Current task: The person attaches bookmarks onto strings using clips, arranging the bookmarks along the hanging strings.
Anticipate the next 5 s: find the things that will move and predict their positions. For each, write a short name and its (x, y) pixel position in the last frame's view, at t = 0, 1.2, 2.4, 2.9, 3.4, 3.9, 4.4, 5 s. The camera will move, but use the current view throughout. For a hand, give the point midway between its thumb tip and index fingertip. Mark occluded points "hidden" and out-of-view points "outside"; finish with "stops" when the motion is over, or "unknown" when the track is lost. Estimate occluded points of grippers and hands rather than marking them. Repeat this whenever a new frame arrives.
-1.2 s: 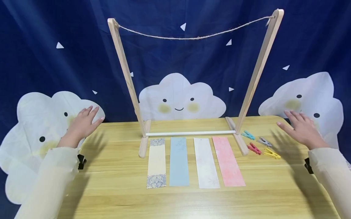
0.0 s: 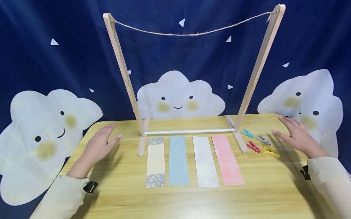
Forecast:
cream bookmark with patterned ends: (156, 161) (156, 161) (157, 159) (157, 159) (158, 159) (156, 161) (152, 157) (159, 149)
yellow clothespin: (271, 152) (271, 152) (267, 148) (267, 148) (267, 147) (270, 150) (269, 149) (255, 133)
left hand: (117, 130) (147, 163) (153, 165) (153, 168) (149, 170) (141, 166) (138, 163) (143, 154)
right hand: (278, 124) (270, 152) (264, 150) (263, 150) (263, 150) (265, 149) (266, 144) (255, 130)

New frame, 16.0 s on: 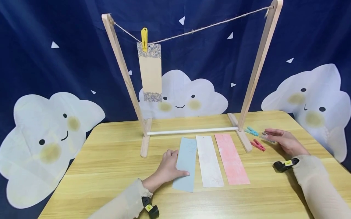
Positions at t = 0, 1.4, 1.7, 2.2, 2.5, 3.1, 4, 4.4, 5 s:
light blue bookmark: (185, 164) (174, 160) (173, 159) (170, 159) (171, 154) (176, 143) (182, 118) (181, 107) (181, 96)
gray clothespin: hidden (265, 134) (265, 134) (265, 132) (259, 128) (244, 122) (218, 93) (208, 77) (195, 50)
left hand: (182, 162) (169, 160) (166, 155) (163, 154) (163, 152) (167, 143) (171, 121) (170, 112) (170, 103)

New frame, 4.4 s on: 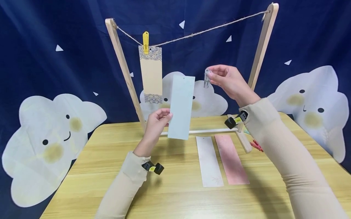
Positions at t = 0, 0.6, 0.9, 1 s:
light blue bookmark: (182, 108) (181, 97) (182, 94) hidden
gray clothespin: (207, 78) (195, 53) (190, 43) hidden
left hand: (171, 113) (170, 104) (171, 101) unknown
right hand: (206, 72) (195, 44) (188, 33) unknown

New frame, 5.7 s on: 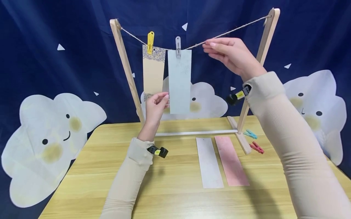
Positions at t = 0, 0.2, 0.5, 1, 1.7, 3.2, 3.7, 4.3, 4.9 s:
white bookmark: (210, 163) (210, 163) (210, 163) (210, 163) (210, 163) (211, 166) (206, 165) (203, 162) (196, 164)

